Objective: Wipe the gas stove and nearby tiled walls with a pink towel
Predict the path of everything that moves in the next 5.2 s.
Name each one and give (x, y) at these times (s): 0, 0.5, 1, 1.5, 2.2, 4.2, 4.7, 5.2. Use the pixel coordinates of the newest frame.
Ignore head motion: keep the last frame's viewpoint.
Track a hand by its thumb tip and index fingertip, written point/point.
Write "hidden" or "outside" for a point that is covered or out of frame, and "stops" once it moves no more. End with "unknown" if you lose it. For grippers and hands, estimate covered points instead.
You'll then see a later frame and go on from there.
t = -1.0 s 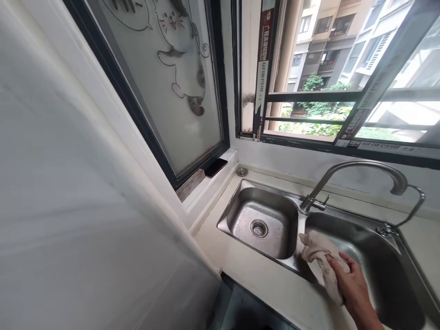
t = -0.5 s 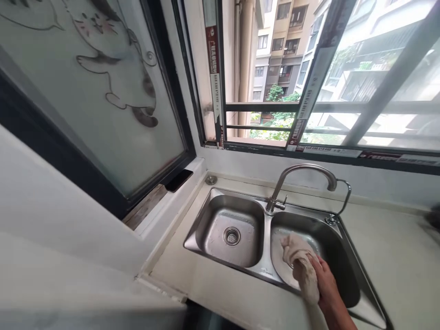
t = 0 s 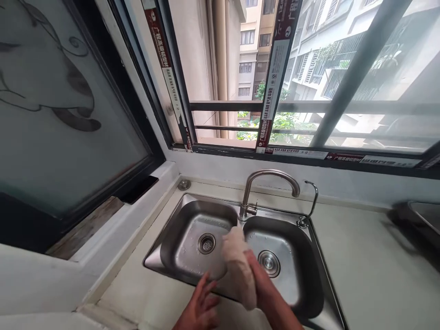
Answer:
pink towel: (239, 263) (224, 258) (219, 255) (243, 250) (283, 250) (286, 228) (284, 228) (278, 222)
left hand: (213, 297)/(213, 270) (216, 249)/(222, 251) (215, 246)/(221, 249) (239, 240)/(251, 248) (276, 257)/(273, 238) (265, 205)/(261, 202) unknown
right hand: (244, 255)/(229, 250) (304, 205)/(303, 198) (294, 194)/(292, 191) (293, 219)/(297, 212) (290, 249)/(276, 250) (299, 212)/(293, 213) (291, 210)/(288, 215) (285, 203)/(285, 212)

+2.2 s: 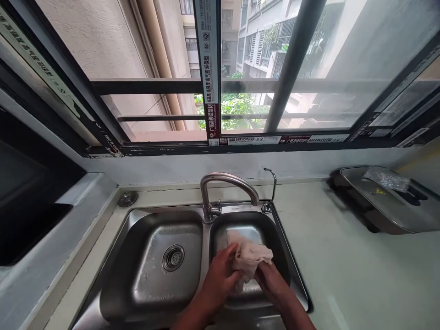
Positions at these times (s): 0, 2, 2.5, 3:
pink towel: (249, 258) (250, 234) (247, 233) (241, 230)
left hand: (242, 273)/(238, 247) (229, 204)/(225, 201) unknown
right hand: (255, 257)/(243, 258) (260, 213)/(256, 211) (252, 211)/(251, 215) (246, 206)/(247, 214)

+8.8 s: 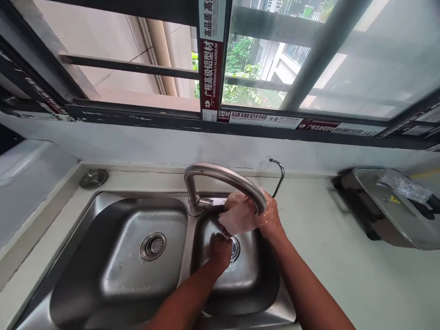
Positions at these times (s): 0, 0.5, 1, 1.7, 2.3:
pink towel: (239, 214) (231, 217) (237, 214) (236, 227) (235, 227)
round metal sink strainer: (230, 247) hidden hidden (184, 246) (178, 182)
right hand: (246, 199)/(245, 200) (240, 202)/(237, 200) (243, 206)/(246, 207) (244, 212)/(243, 213) (244, 214)/(242, 210)

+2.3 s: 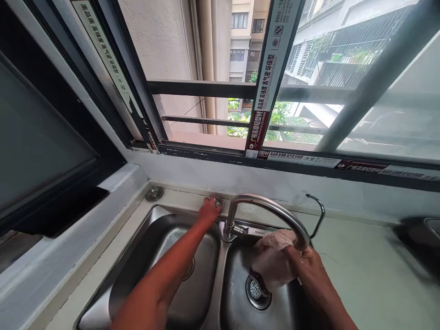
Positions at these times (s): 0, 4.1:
pink towel: (274, 258) (277, 268)
left hand: (223, 205)/(218, 202) (269, 247)/(280, 250)
right hand: (284, 245)/(280, 242) (280, 241)/(279, 257)

